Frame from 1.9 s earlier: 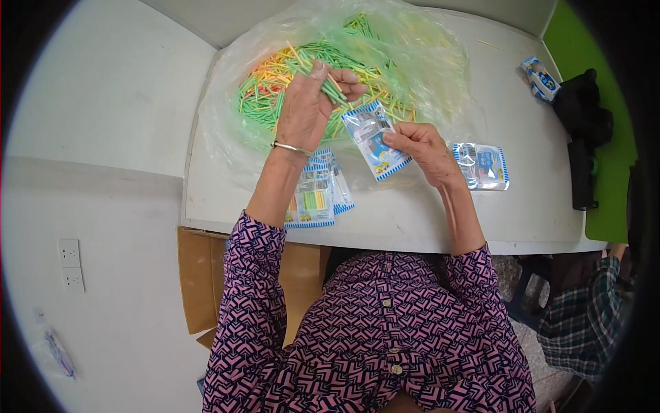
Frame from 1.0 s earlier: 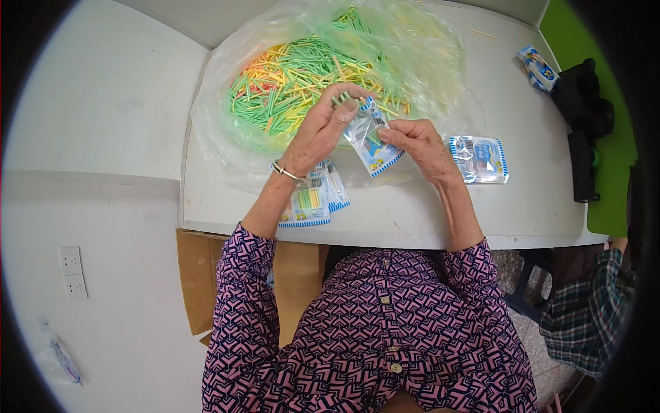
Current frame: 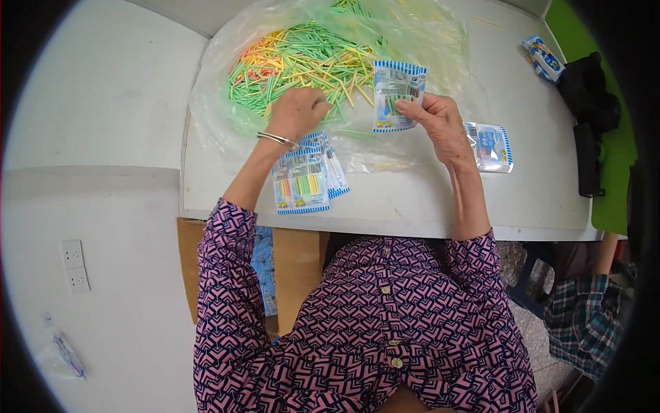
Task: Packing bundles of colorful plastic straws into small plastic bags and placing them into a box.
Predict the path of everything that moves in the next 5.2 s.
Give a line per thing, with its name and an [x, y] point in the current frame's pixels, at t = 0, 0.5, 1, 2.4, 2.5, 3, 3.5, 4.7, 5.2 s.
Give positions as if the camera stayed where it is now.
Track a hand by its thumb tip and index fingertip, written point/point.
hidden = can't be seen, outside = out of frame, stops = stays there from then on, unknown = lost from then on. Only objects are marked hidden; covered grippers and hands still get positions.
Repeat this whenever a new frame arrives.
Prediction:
small blue-striped plastic bag: [398, 96] [394, 99] [396, 98] [382, 123] [385, 123] [378, 122] [375, 125] [289, 175] [289, 175]
small blue-striped plastic bag: [486, 148] [486, 148] [486, 148] [486, 148] [486, 148] [486, 148] [486, 148] [458, 117] [396, 148]
bundle of green and orange straws: [395, 105] [392, 108] [395, 106] [382, 130] [385, 129] [379, 130] [376, 130] hidden hidden
left hand: [329, 108]/[324, 104] [322, 104]/[317, 104] [341, 99]/[323, 103] [370, 94]/[372, 83] [371, 101]/[373, 90] [380, 107]/[375, 85] [372, 111]/[369, 85] [380, 143]/[370, 104] [377, 151]/[377, 142]
right hand: [398, 105]/[391, 104] [394, 108]/[387, 107] [396, 108]/[389, 107] [382, 129]/[374, 128] [382, 126]/[374, 128] [378, 131]/[384, 141] [377, 137]/[369, 133] [476, 127]/[476, 112] [409, 155]/[409, 132]

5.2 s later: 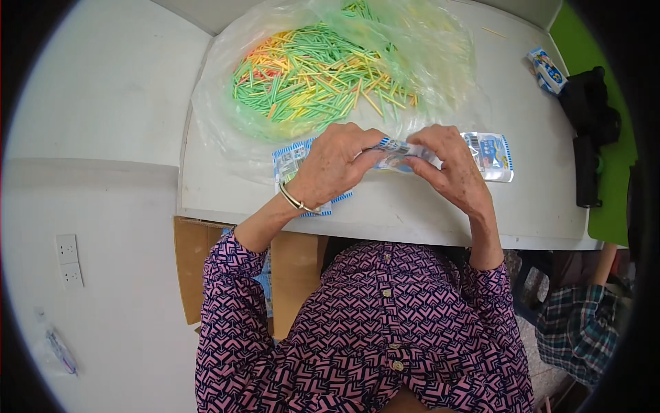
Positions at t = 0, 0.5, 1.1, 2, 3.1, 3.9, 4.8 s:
small blue-striped plastic bag: [400, 155] [388, 159] [370, 151] [365, 157] [365, 156] [369, 140] [376, 159]
bundle of yellow straws: hidden hidden hidden hidden [299, 87] [294, 82] [340, 106]
left hand: [381, 157]/[381, 147] [368, 149]/[365, 143] [350, 134]/[346, 134] [292, 103]/[292, 85] [310, 83]/[303, 75] [284, 57]/[292, 56] [334, 79]/[342, 81]
right hand: [412, 162]/[414, 139] [396, 157]/[405, 157] [380, 146]/[393, 150] [375, 152]/[387, 155] [375, 150]/[388, 156] [379, 137]/[383, 149] [384, 155]/[384, 164]

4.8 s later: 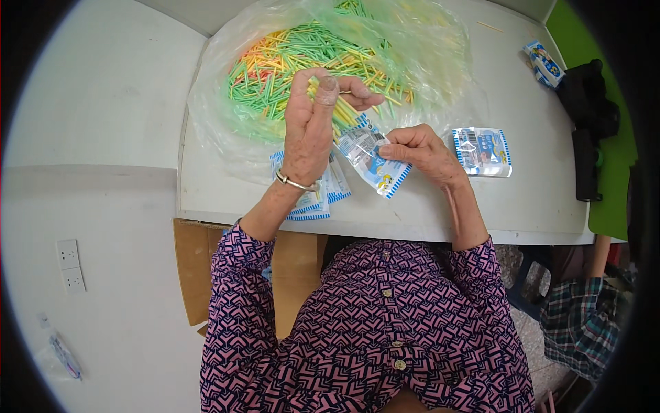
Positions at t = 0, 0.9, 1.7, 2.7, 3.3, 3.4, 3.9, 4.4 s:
small blue-striped plastic bag: [373, 157] [375, 160] [366, 140] [368, 152] [351, 148] [346, 148] [351, 153] [351, 156]
bundle of yellow straws: [335, 104] [337, 118] [346, 105] [361, 127] [360, 148] [356, 146] [359, 150] [360, 154]
left hand: [329, 77]/[337, 79] [335, 97]/[343, 99] [307, 47]/[336, 46] [364, 146]/[367, 107] [345, 143]/[349, 104] [341, 143]/[347, 105] [338, 148]/[344, 102] [354, 151]/[352, 101]
right hand: [381, 152]/[382, 161] [382, 155]/[382, 164] [379, 139]/[374, 144] [375, 144]/[365, 150] [367, 143]/[356, 146] [361, 152]/[353, 149] [359, 158]/[351, 150] [360, 167]/[352, 160]

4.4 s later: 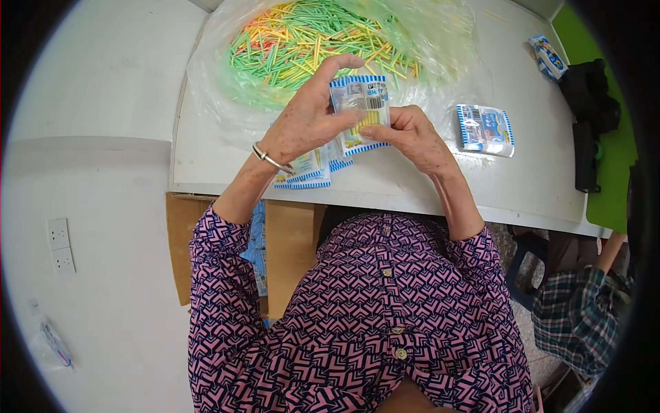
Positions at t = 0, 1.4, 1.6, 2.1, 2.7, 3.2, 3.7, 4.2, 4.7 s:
small blue-striped plastic bag: [360, 115] [305, 136] stops
small blue-striped plastic bag: [486, 130] [400, 113] [395, 125] [391, 135] [387, 126] [389, 129] [389, 142] stops
bundle of yellow straws: [364, 123] hidden hidden hidden [306, 146] stops
left hand: [361, 115]/[361, 66] [386, 114]/[385, 105] [384, 116]/[381, 110] [377, 120]/[376, 114] [336, 78]/[334, 73] [305, 82]/[298, 67] [310, 70]/[306, 61] [297, 61]/[297, 54] [320, 55]/[319, 49]
right hand: [365, 132]/[357, 127] [414, 113]/[417, 82] [407, 119]/[411, 115] [400, 127]/[413, 130] [404, 120]/[408, 126] [402, 121]/[412, 134] [398, 133]/[406, 136] stops

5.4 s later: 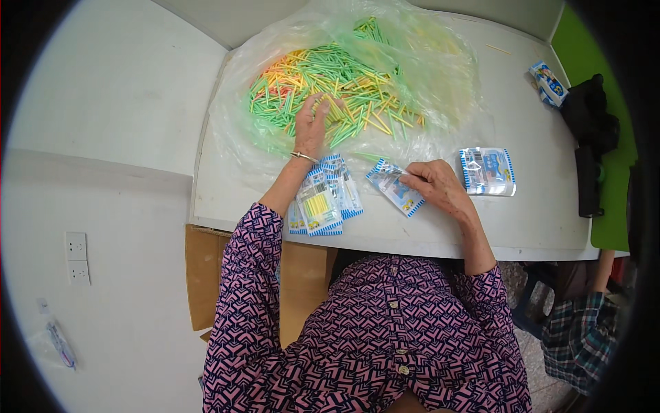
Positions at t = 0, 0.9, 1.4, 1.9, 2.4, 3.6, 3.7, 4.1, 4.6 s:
small blue-striped plastic bag: [396, 187] [393, 167] [398, 170] [399, 171] [391, 170] [322, 204] stops
small blue-striped plastic bag: [487, 171] [487, 171] [487, 171] [487, 171] [487, 171] [447, 151] [438, 151] [415, 176] [398, 168]
bundle of green, yellow and orange straws: [326, 106] [354, 111] [370, 133] [398, 173] [390, 177] hidden hidden hidden [320, 212]
left hand: [330, 103]/[332, 98] [343, 78]/[355, 85] [360, 110]/[374, 114] [395, 148]/[401, 121] [391, 158]/[394, 127] [443, 164]/[439, 141] [439, 165]/[437, 151] [410, 181]/[405, 170] [369, 138]/[369, 128]
right hand: [405, 180]/[414, 184] [405, 160]/[406, 175] [407, 165]/[403, 176] [407, 166]/[396, 168] [396, 176]/[390, 175] [469, 163]/[471, 145] [459, 166]/[465, 138] [428, 188]/[433, 177] [413, 171]/[415, 167]

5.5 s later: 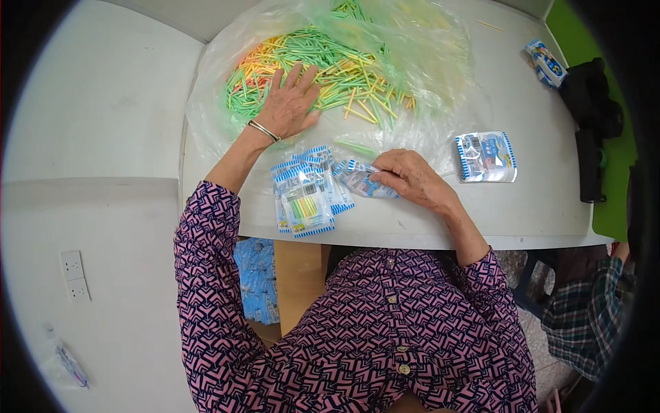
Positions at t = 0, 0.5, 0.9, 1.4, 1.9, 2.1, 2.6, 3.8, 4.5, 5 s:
small blue-striped plastic bag: [368, 180] [370, 183] [370, 183] [370, 183] [368, 182] [368, 182] [379, 148] [385, 93] [386, 122] [381, 157]
bundle of mostly green straws: hidden hidden hidden [307, 96] [309, 100] [309, 101] [296, 86] [343, 98] [313, 88] [324, 99]
left hand: [314, 112]/[318, 87] [327, 101]/[320, 83] [317, 96]/[316, 85] [306, 81]/[309, 85] [320, 94]/[313, 88] [313, 90]/[313, 88] [283, 62]/[293, 65] [362, 85]/[354, 81] [307, 67]/[309, 67] [327, 70]/[329, 64]
right hand: [376, 178]/[384, 175] [376, 181]/[383, 178] [376, 179]/[382, 175] [376, 178]/[385, 176] [377, 176]/[387, 174] [377, 177]/[387, 174] [387, 144]/[399, 158] [393, 97]/[382, 88] [400, 114]/[395, 116] [390, 146]/[398, 163]

